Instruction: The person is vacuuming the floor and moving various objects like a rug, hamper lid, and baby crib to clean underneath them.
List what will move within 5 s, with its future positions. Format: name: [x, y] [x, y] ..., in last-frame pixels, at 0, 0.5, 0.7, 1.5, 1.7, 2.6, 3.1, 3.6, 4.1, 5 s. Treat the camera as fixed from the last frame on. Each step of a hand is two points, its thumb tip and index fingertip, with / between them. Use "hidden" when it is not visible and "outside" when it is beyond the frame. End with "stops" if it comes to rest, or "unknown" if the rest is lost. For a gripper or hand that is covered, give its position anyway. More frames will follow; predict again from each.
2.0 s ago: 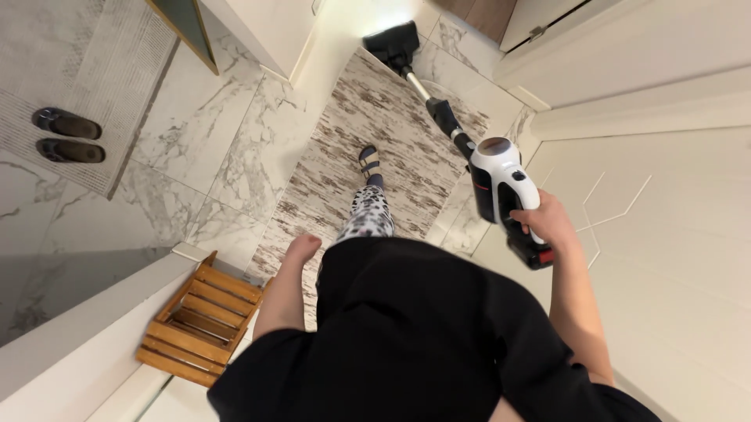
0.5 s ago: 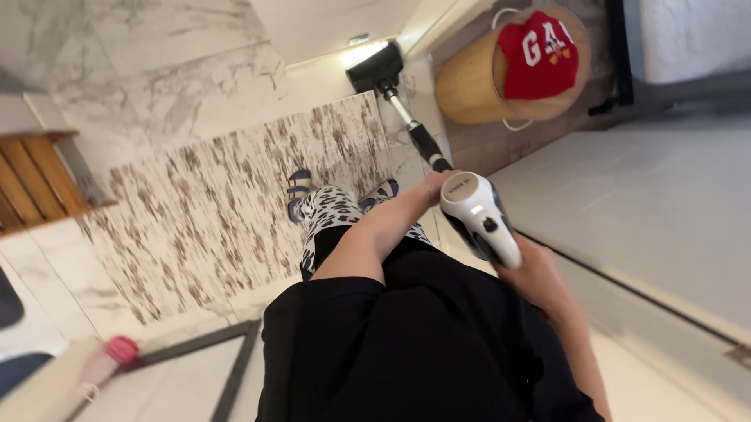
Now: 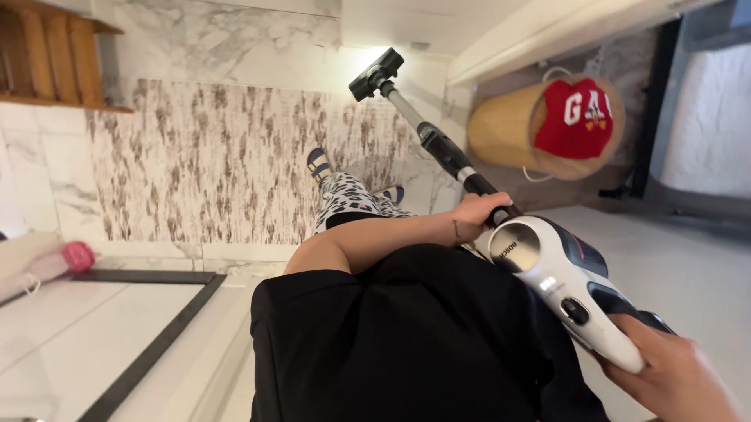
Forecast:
white and black cordless stick vacuum: [516, 240] [448, 190] [412, 174] [246, 125] [209, 130] [331, 167] [143, 198] [11, 207] outside outside
left hand: [507, 200]/[507, 205] [439, 166]/[439, 174] [414, 148]/[421, 155] [246, 127]/[265, 120] [240, 148]/[251, 146] [295, 232]/[304, 224] [217, 262]/[225, 253] [155, 277]/[161, 265] outside outside
right hand: [605, 362]/[602, 323] [506, 252]/[508, 233] [459, 222]/[459, 202] [280, 156]/[274, 136] [263, 157]/[264, 147] [386, 172]/[379, 152] [193, 192]/[192, 179] [58, 199]/[55, 187] outside outside

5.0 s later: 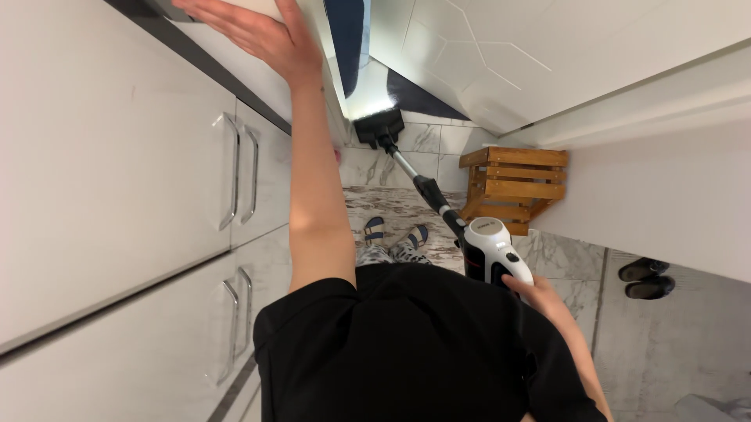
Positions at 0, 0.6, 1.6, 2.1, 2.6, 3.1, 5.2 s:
white and black cordless stick vacuum: [483, 237] [521, 240] [501, 206] [518, 241] [507, 246] [523, 307] [571, 189]
white panelled door: [505, 59] [505, 59] [521, 70] [536, 80] [536, 80] [536, 80] hidden
right hand: [509, 282]/[510, 289] [548, 284]/[541, 282] [530, 249]/[524, 252] [552, 286]/[556, 281] [530, 293]/[542, 288] [541, 356]/[538, 356] [590, 239]/[603, 222]

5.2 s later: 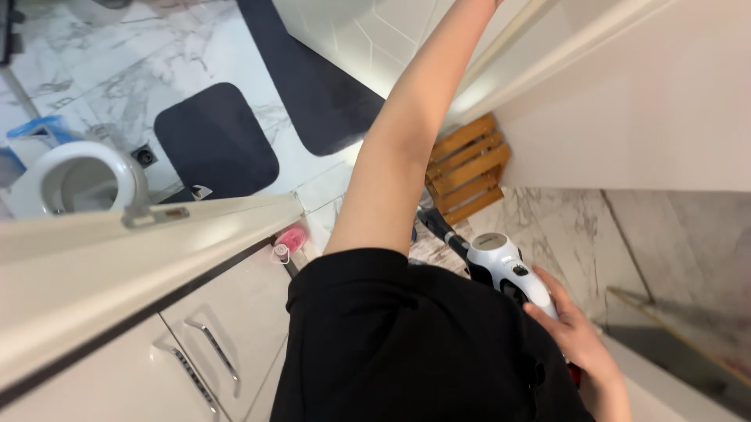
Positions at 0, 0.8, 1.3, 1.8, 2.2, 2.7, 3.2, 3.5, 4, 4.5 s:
white and black cordless stick vacuum: [489, 253] [456, 248] [436, 222] [445, 256] [438, 249] [433, 255] [460, 265] [477, 306] [455, 342] [391, 357]
right hand: [528, 307]/[534, 271] [476, 299]/[472, 306] [442, 270]/[443, 281] [466, 305]/[454, 316] [458, 283]/[445, 290] [448, 295]/[442, 304] [471, 323]/[476, 315] [505, 375]/[507, 365] outside/[487, 402] [415, 408]/[412, 394]

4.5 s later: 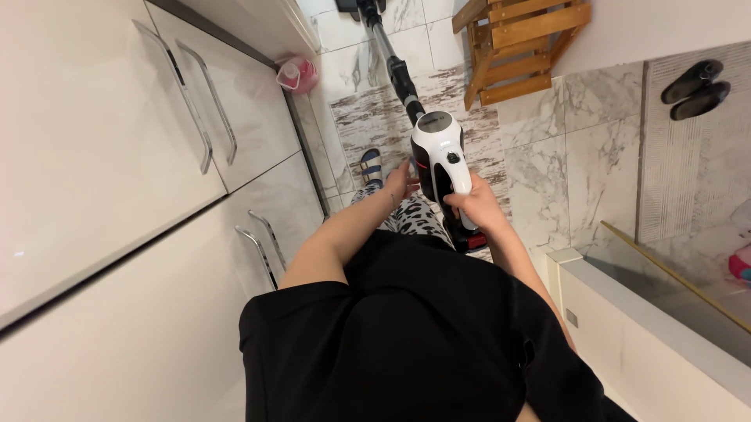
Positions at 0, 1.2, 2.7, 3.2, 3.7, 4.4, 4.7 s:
white and black cordless stick vacuum: [434, 136] [524, 386] [613, 264] [696, 233] [650, 330] [730, 276] [696, 301]
left hand: [408, 158]/[413, 170] [521, 360]/[507, 328] [528, 189]/[519, 197] [559, 190]/[553, 197] [622, 202]/[607, 209] [643, 190]/[624, 195] [654, 204]/[635, 207]
right hand: [448, 198]/[447, 184] outside [582, 285]/[584, 288] [658, 254]/[657, 255] [636, 369]/[626, 365] [695, 283]/[688, 287] [682, 315]/[654, 320]

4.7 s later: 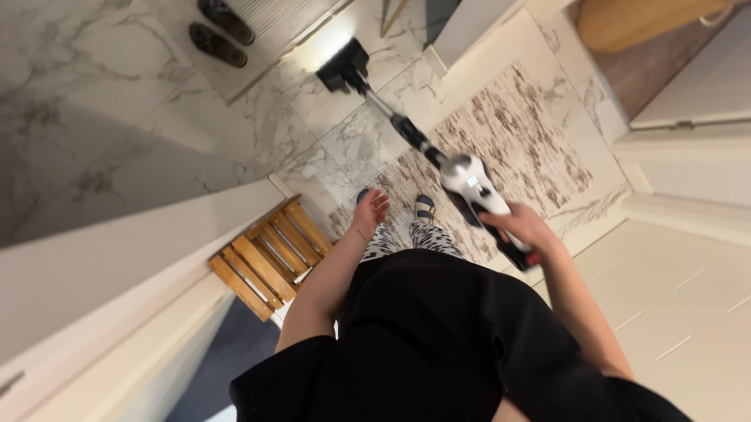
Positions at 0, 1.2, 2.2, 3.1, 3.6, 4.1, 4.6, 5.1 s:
white and black cordless stick vacuum: [461, 176] [500, 206] [536, 221] [498, 255] [528, 191] [624, 203] [634, 201] [734, 157]
left hand: [371, 188]/[380, 191] [386, 198]/[392, 201] [426, 200]/[430, 202] [385, 194]/[387, 198] [383, 192]/[387, 195] [419, 195]/[423, 197] [482, 164]/[483, 169] [566, 74]/[560, 83]
right hand: [483, 219]/[497, 227] [517, 246]/[518, 252] [554, 270]/[562, 267] [500, 284]/[496, 291] [534, 209]/[527, 216] [633, 233]/[633, 233] [646, 226]/[644, 228] [729, 196]/[735, 191]

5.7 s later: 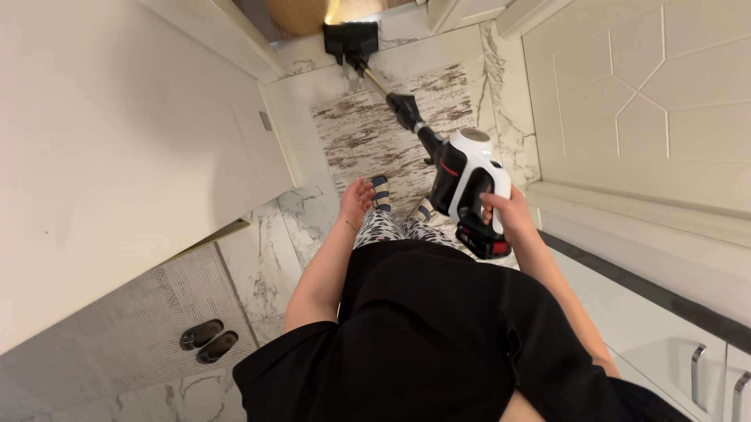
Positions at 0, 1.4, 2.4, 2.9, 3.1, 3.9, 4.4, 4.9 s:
white and black cordless stick vacuum: [464, 158] [451, 122] [443, 115] [445, 129] [437, 107] stops
round bamboo laundry hamper with lid: [307, 14] [307, 14] [307, 14] [307, 14] [307, 14] [307, 14] [307, 14] outside
left hand: [357, 180]/[363, 178] [332, 183]/[334, 183] [422, 101]/[418, 101] [391, 112]/[388, 112] [379, 106]/[377, 106] [310, 42]/[316, 45] outside outside
right hand: [483, 197]/[488, 192] [462, 140]/[468, 161] [448, 119]/[450, 120] [441, 130]/[448, 131] [442, 126]/[455, 124] [399, 28]/[410, 30] outside outside

